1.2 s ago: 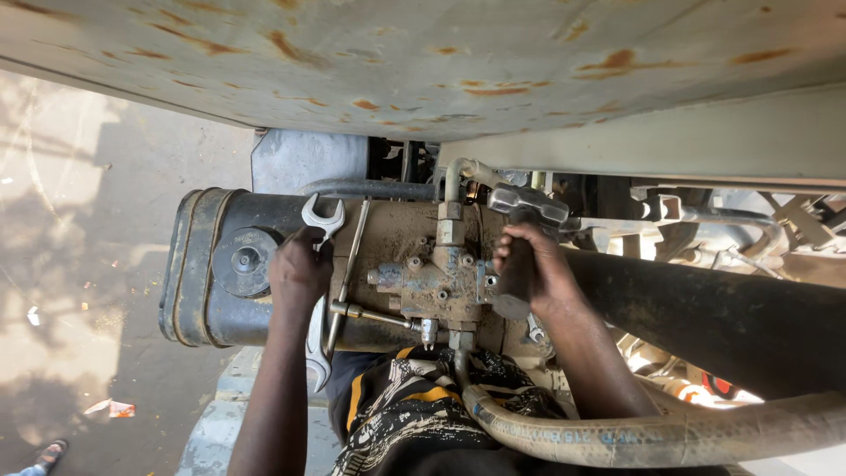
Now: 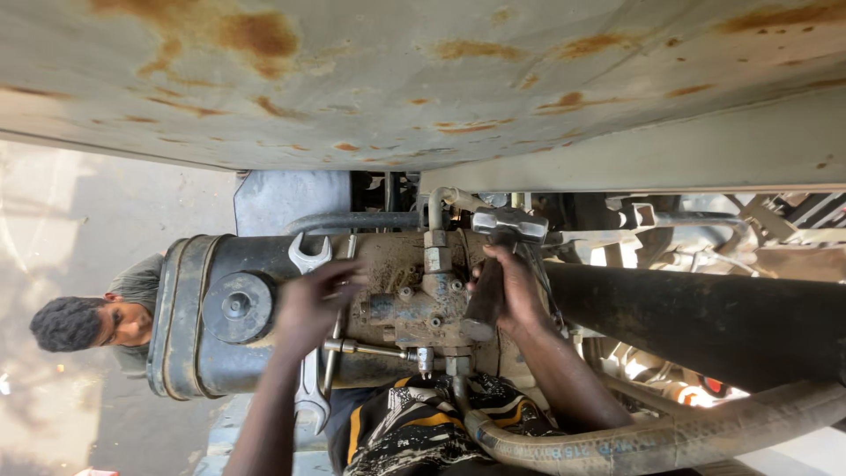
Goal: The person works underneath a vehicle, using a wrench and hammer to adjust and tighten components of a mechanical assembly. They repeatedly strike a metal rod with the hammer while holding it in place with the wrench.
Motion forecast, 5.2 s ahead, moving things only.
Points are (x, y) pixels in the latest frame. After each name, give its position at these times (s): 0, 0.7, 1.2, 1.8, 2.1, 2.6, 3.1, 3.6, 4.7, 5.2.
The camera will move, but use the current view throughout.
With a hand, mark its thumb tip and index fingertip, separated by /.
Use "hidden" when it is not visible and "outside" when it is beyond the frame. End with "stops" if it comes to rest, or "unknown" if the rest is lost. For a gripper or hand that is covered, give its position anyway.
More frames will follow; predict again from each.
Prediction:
short sledgehammer with dark wooden handle: (498, 257) (482, 264) (494, 279) (488, 262) (484, 267) (504, 256) (483, 269) (491, 251) (383, 236) (462, 244)
larger silver double open-end wrench: hidden (184, 457) (169, 466) (206, 369) (329, 349) (326, 330) (321, 328) (327, 319) stops
left hand: (347, 291)/(348, 275) (112, 436)/(113, 434) (145, 435)/(137, 434) (257, 393)/(242, 387) (343, 379)/(328, 380) (336, 347)/(318, 348) (328, 333)/(309, 339) (333, 332)/(313, 341) (358, 216)/(334, 205) (415, 246)/(405, 215)
right hand: (483, 252)/(482, 252) (471, 263)/(474, 259) (485, 271)/(483, 270) (469, 267)/(472, 255) (469, 266)/(471, 257) (475, 263)/(481, 256) (471, 255)/(473, 251) (481, 253)/(484, 242) (550, 237)/(572, 185) (478, 268)/(477, 234)

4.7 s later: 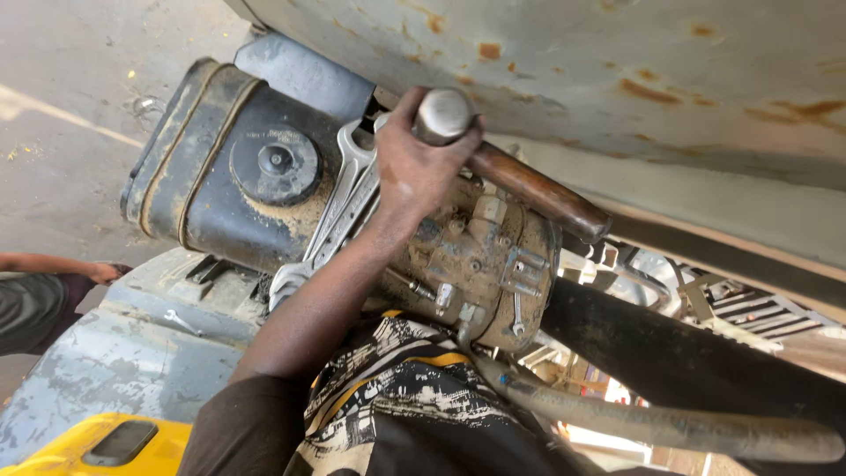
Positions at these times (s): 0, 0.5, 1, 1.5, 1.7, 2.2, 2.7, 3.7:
short sledgehammer with dark wooden handle: (496, 161) (552, 204) (488, 184) (472, 163) (476, 167) (485, 151) (477, 154) (479, 165)
left hand: (485, 129)/(457, 108) (539, 183)/(507, 154) (479, 256)/(434, 248) (480, 256)/(430, 255) (481, 257)/(430, 258) (482, 258)/(433, 256) (441, 272)/(422, 211) (431, 262)/(408, 221)
right hand: (652, 229)/(682, 192) (547, 234)/(553, 203) (508, 193)/(504, 182) (508, 175)/(496, 162) (507, 166)/(497, 161) (508, 168)/(506, 145) (501, 178)/(502, 150) (506, 172)/(500, 152)

